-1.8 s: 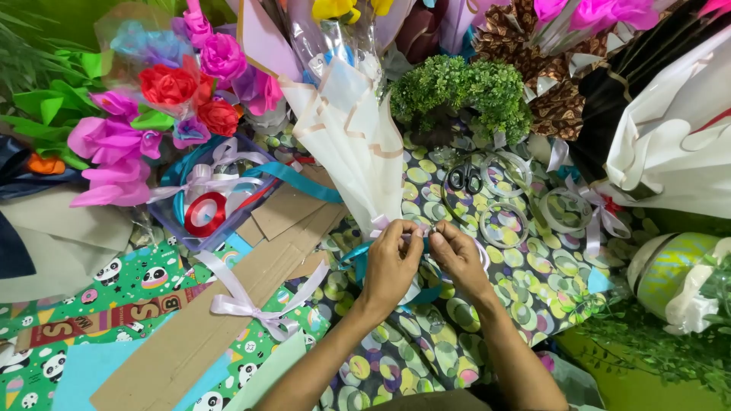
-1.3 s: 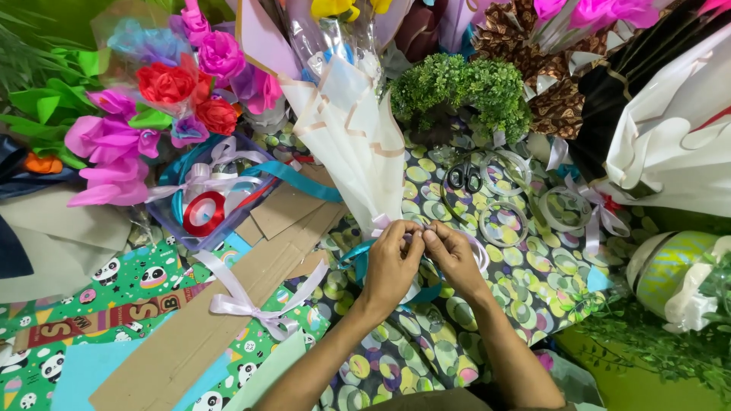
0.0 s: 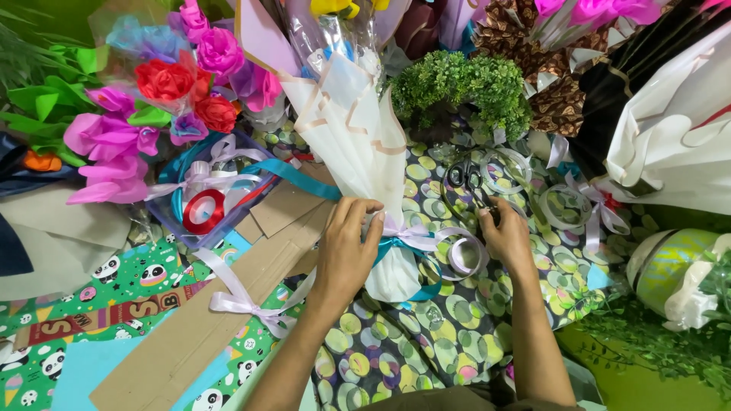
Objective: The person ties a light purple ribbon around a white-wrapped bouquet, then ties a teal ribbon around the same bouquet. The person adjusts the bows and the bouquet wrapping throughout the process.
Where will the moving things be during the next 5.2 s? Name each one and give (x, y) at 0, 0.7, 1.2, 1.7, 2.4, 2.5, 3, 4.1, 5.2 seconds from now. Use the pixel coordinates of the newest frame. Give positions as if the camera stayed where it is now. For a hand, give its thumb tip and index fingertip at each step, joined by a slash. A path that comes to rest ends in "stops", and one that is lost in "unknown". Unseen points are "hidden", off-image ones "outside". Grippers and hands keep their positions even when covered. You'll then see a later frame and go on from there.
light purple ribbon bow: (400, 233) (391, 235) (379, 237) (389, 234) stops
small black thread snips: (484, 202) (483, 218) stops
left hand: (379, 215)/(380, 208) (378, 241)/(370, 238) (381, 240)/(369, 239) (379, 241)/(373, 243) (379, 236)/(374, 239) (379, 236)/(375, 238) (381, 237)/(376, 237) (372, 230)/(371, 238) (389, 241)/(367, 237)
right hand: (485, 208)/(491, 198) (402, 244)/(400, 231) (396, 233)/(389, 230) (430, 255)/(425, 220) (405, 244)/(402, 203) (403, 240)/(405, 200) (388, 279)/(390, 277) (384, 257)/(380, 258) (412, 244)/(422, 212)

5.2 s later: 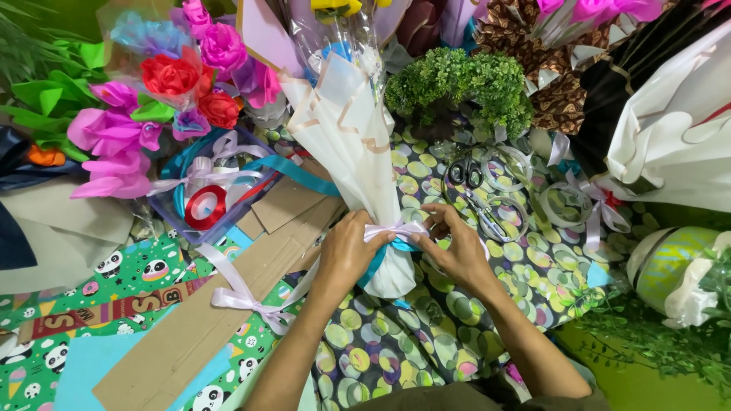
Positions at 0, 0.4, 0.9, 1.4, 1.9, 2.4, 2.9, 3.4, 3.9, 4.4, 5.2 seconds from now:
light purple ribbon bow: (394, 231) (392, 225) (388, 228) (371, 228) (378, 230) (395, 208) (396, 218) (403, 224) stops
teal ribbon bow: (395, 244) (395, 244) (395, 244) (395, 244) (395, 244) (395, 244) (391, 231) (402, 231) stops
small black thread snips: (484, 217) (484, 217) (484, 217) (484, 217) (484, 217) (484, 217) (484, 217) (484, 217) (484, 217) (492, 212) (458, 217)
left hand: (392, 238)/(370, 233) (393, 238)/(371, 232) (394, 237)/(371, 234) (384, 231)/(363, 233) (371, 238)/(371, 227) (379, 241)/(387, 227) (379, 242)/(385, 226) (376, 238)/(387, 229) (376, 240)/(387, 230) (375, 240)/(385, 229) (421, 243)/(411, 204)
right hand: (415, 240)/(425, 209) (409, 209)/(402, 201) (400, 224)/(392, 212) (381, 221)/(370, 215) (384, 219)/(377, 214) (388, 213)/(380, 176) (404, 229)/(403, 224) (461, 223)/(456, 212) (507, 225)/(506, 215) (506, 222)/(502, 215) (473, 227)/(455, 219)

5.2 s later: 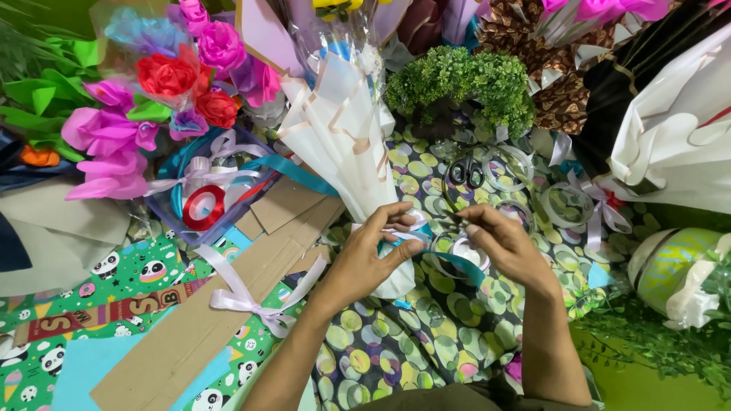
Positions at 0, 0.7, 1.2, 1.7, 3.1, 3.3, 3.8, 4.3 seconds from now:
small black thread snips: (460, 221) (415, 241) (452, 243) (505, 221) (478, 237) (483, 236) (580, 181) (492, 206)
thin white tape roll: (511, 218) (511, 218) (511, 218) hidden (439, 248) (433, 239) (431, 235) (423, 237)
left hand: (423, 247)/(412, 206) (395, 239)/(401, 209) (402, 242)/(403, 215) (400, 232)/(409, 215) (428, 249)/(429, 223) (426, 250)/(423, 217) (405, 245)/(421, 217) (404, 245)/(424, 218)
right hand: (474, 230)/(456, 222) (437, 243)/(422, 233) (418, 258)/(419, 230) (478, 215)/(475, 212) (430, 234)/(429, 221) (436, 228)/(432, 224) (542, 179)/(539, 171) (441, 225)/(439, 220)

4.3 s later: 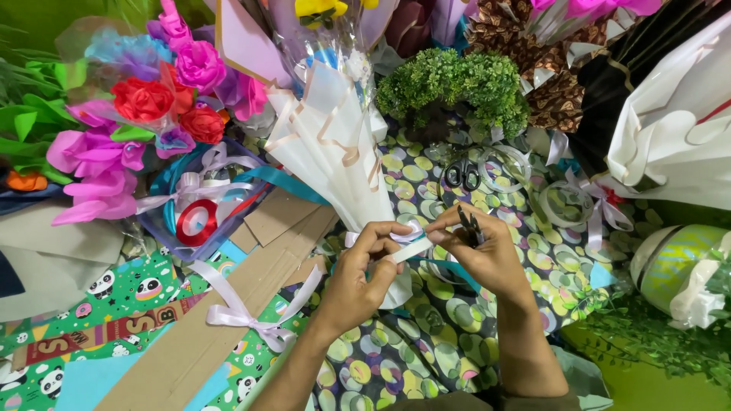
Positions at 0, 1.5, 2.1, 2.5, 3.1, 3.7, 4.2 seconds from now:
small black thread snips: (469, 227) (467, 257) (464, 234) (464, 225) (476, 248) (450, 235) hidden
thin white tape roll: (409, 251) (418, 266) (417, 262) (425, 262) (408, 287) (383, 309) (385, 291)
left hand: (392, 258)/(411, 230) (406, 266)/(429, 258) (410, 264)/(421, 261) (411, 266)/(427, 258) (414, 270)/(423, 241) (392, 281)/(410, 247) (388, 267)/(416, 232)
right hand: (430, 235)/(427, 230) (439, 230)/(431, 239) (424, 249)/(422, 245) (442, 229)/(419, 244) (430, 239)/(434, 235) (406, 230)/(408, 228) (459, 231)/(432, 228)

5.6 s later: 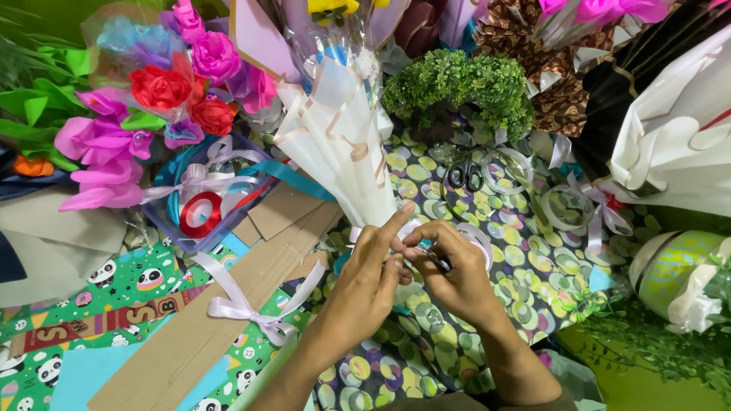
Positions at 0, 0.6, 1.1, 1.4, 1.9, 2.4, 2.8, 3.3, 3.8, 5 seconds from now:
light purple ribbon bow: (383, 234) (383, 234) (383, 234) (383, 234) (383, 234) (383, 234) (406, 230) (387, 238) (386, 237) (392, 239)
teal ribbon bow: (342, 264) (342, 264) (342, 264) (342, 264) (342, 264) (342, 264) (397, 248) (385, 250) stops
small black thread snips: (440, 261) (438, 260) (445, 221) (454, 235) (511, 204) (509, 216) (506, 227) stops
thin white tape roll: (397, 253) (384, 224) (385, 215) (401, 219) (509, 205) (502, 207) stops
left hand: (397, 259)/(408, 206) (400, 256)/(365, 192) (402, 248)/(361, 189) (414, 255)/(384, 191) (398, 257)/(398, 211) (387, 263)/(411, 244) (382, 260)/(409, 238) (365, 241)/(367, 228) (366, 246)/(368, 237) (366, 242)/(372, 245)
right hand: (414, 252)/(408, 244) (416, 241)/(411, 239) (409, 224)/(422, 197) (411, 247)/(417, 216) (494, 204)/(503, 188) (502, 201)/(510, 189) (413, 246)/(412, 235) (409, 235)/(427, 186) (415, 245)/(436, 177) (391, 286)/(432, 238)

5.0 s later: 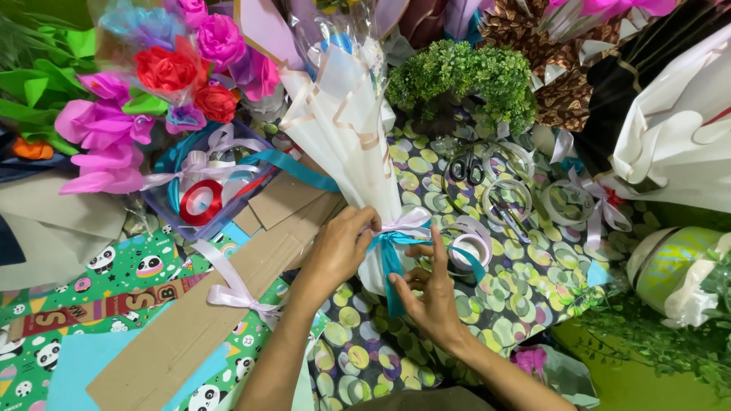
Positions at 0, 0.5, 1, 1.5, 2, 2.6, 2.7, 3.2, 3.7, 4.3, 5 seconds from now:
light purple ribbon bow: (397, 226) (401, 228) (398, 223) (394, 220) (394, 224) (393, 224) (392, 220) (388, 220) (386, 220) (378, 220) (384, 223)
teal ribbon bow: (391, 240) (393, 240) (393, 240) (390, 238) (387, 239) (387, 237) (387, 237) (387, 237) (385, 234) (379, 234) (373, 235)
left hand: (369, 231)/(375, 234) (387, 249)/(376, 233) (368, 228)/(372, 218) (372, 227)/(365, 213) (361, 246)/(356, 225) (368, 222)/(368, 213) (372, 215)/(371, 203) (379, 234)/(365, 221) (374, 226)/(368, 226) (360, 245)/(344, 218) (345, 214)/(346, 207)
right hand: (393, 276)/(435, 228) (411, 252)/(472, 205) (415, 225)/(439, 167) (414, 223)/(431, 160) (414, 237)/(426, 170) (408, 215)/(412, 159) (404, 211)/(410, 154) (399, 208)/(410, 155) (396, 223)/(397, 173) (394, 218)/(397, 170) (391, 224)/(393, 175)

